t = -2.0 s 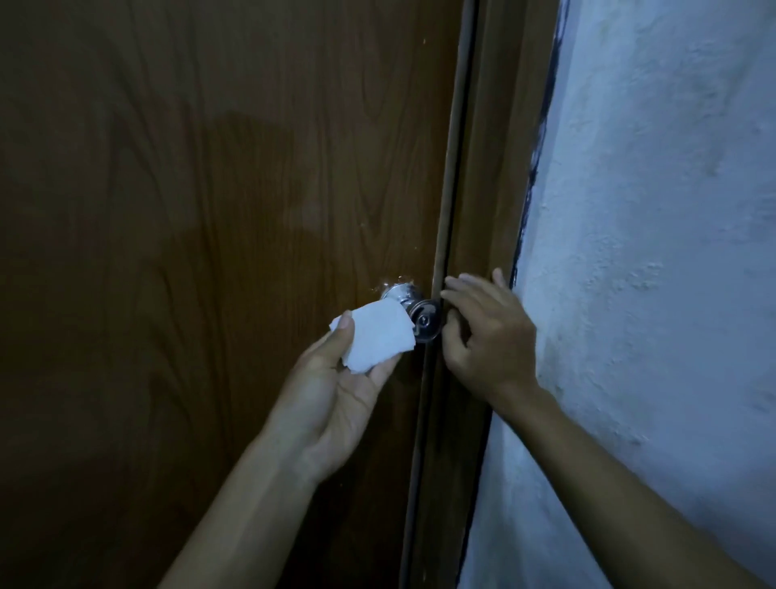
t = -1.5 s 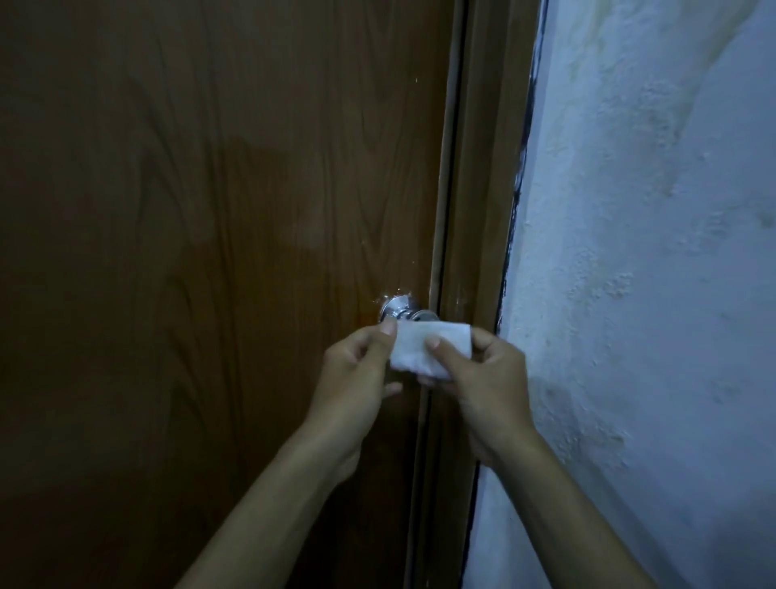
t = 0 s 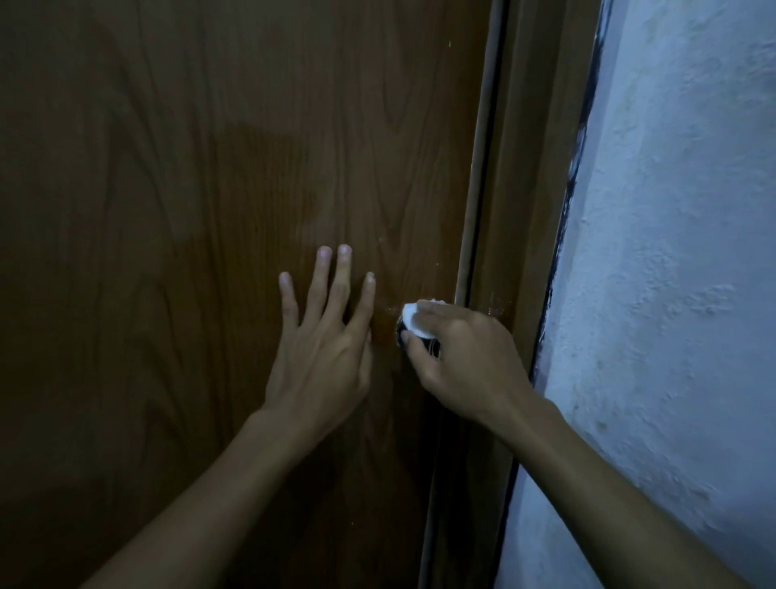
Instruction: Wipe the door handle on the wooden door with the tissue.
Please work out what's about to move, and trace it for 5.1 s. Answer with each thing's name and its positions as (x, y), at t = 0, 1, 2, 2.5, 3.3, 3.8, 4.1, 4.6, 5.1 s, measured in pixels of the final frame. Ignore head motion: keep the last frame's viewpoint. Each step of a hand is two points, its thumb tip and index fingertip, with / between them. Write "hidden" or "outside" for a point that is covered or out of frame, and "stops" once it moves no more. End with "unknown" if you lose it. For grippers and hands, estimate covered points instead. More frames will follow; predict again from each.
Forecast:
white folded tissue: (418, 319) (420, 316) (446, 317) (453, 320) (453, 314) (411, 311) (403, 319) (408, 320) (410, 318)
left hand: (366, 332)/(368, 270) (353, 317)/(358, 257) (354, 321)/(358, 259) (356, 321)/(358, 259) (351, 324)/(355, 264) (352, 322)/(356, 263) (351, 324)/(355, 264) stops
right hand: (404, 331)/(409, 324) (414, 345)/(411, 319) (411, 339)/(427, 309) (412, 337)/(431, 306) (450, 313)/(436, 309) (411, 352)/(401, 338) (398, 366)/(393, 350) (407, 371)/(404, 358) (412, 358)/(401, 332)

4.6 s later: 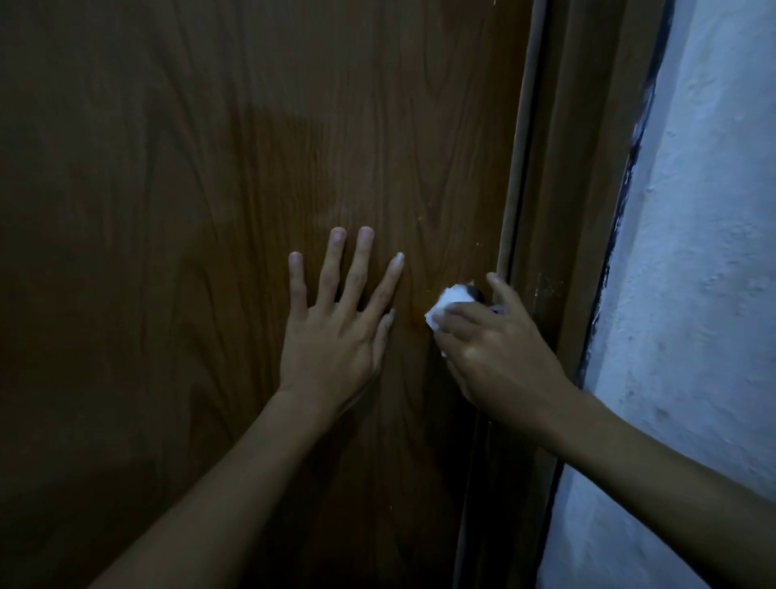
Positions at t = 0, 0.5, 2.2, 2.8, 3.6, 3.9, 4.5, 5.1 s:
white folded tissue: (450, 304) (453, 301) (518, 340) (450, 309) (450, 329) (441, 400) (451, 320) (445, 302)
left hand: (390, 312)/(393, 251) (390, 312)/(393, 251) (402, 320)/(392, 253) (399, 319)/(391, 252) (399, 323)/(388, 254) stops
right hand: (451, 356)/(446, 343) (456, 342)/(443, 315) (515, 320)/(504, 309) (465, 354)/(452, 326) (500, 379)/(483, 358) (457, 407)/(455, 405) (452, 349)/(446, 334) (442, 322)/(442, 293)

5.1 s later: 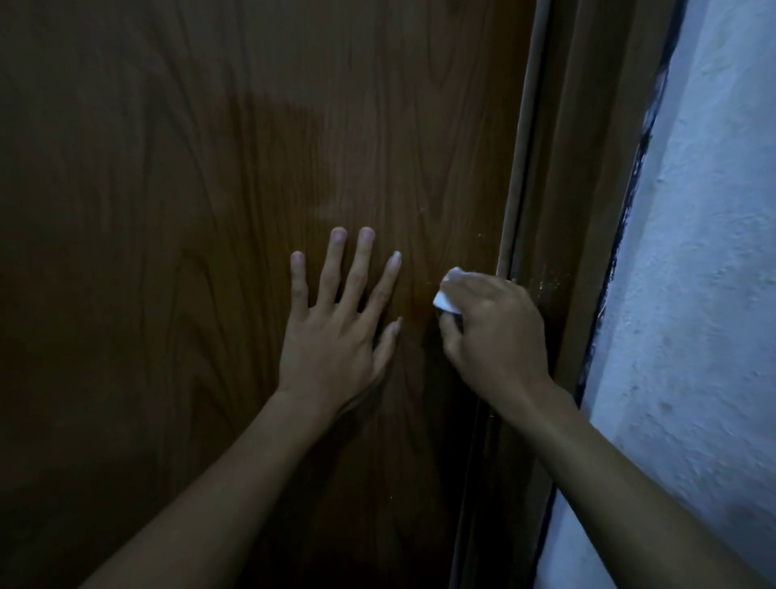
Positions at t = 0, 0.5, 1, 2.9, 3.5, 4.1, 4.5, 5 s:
white folded tissue: (447, 294) (452, 321) (439, 309) (508, 340) (530, 292) (474, 288) (460, 307) (448, 280)
right hand: (445, 314)/(445, 285) (465, 343)/(437, 322) (439, 324)/(439, 303) (507, 310)/(496, 311) (520, 283)/(507, 286) (464, 290)/(463, 288) (459, 331)/(451, 313) (443, 300)/(442, 281)

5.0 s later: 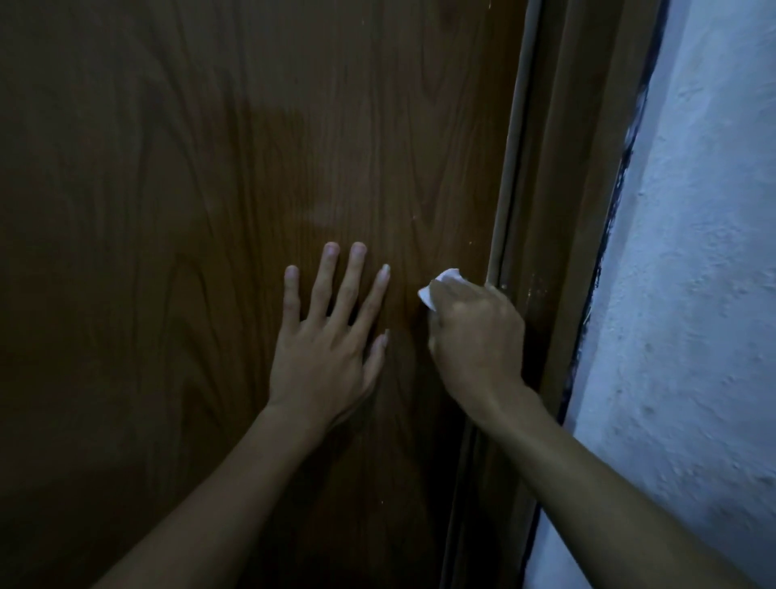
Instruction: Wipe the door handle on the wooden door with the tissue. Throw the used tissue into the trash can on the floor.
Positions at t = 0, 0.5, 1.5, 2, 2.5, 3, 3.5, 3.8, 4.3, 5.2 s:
white folded tissue: (439, 287) (435, 321) (459, 314) (497, 347) (494, 350) (516, 320) (503, 294) (576, 360) outside hidden
left hand: (385, 333)/(378, 264) (390, 332)/(379, 262) (388, 333)/(378, 262) (388, 333)/(379, 263) (389, 335)/(378, 264) (389, 337)/(377, 266) (391, 344)/(382, 275) (490, 370)/(491, 343) outside unknown
right hand: (434, 306)/(434, 288) (450, 353)/(441, 345) (451, 320)/(439, 303) (495, 310)/(476, 313) (499, 311)/(477, 317) (513, 302)/(506, 299) (492, 286)/(479, 278) (586, 332)/(576, 326) outside unknown

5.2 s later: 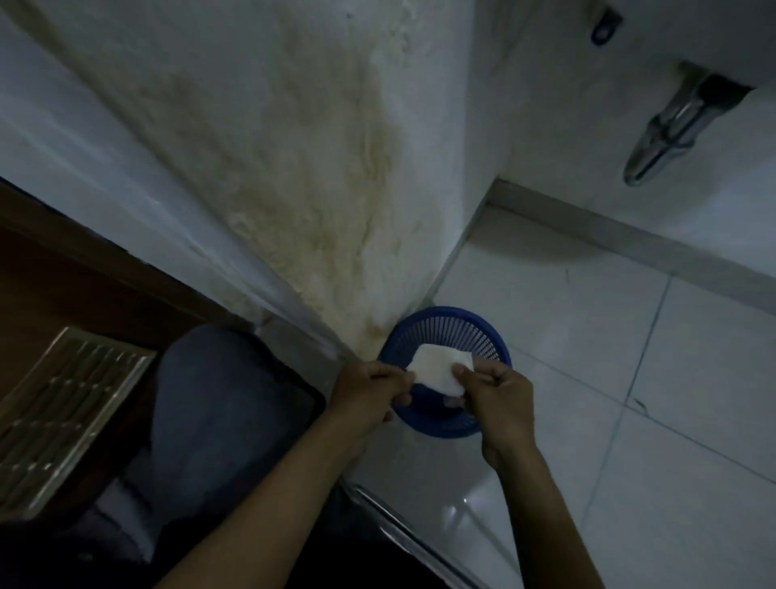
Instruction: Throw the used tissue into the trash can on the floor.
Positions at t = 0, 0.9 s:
white folded tissue: (440, 369) (436, 392)
left hand: (414, 371)/(411, 377) (407, 355)/(398, 359)
right hand: (455, 368)/(456, 365) (437, 422)/(431, 429)

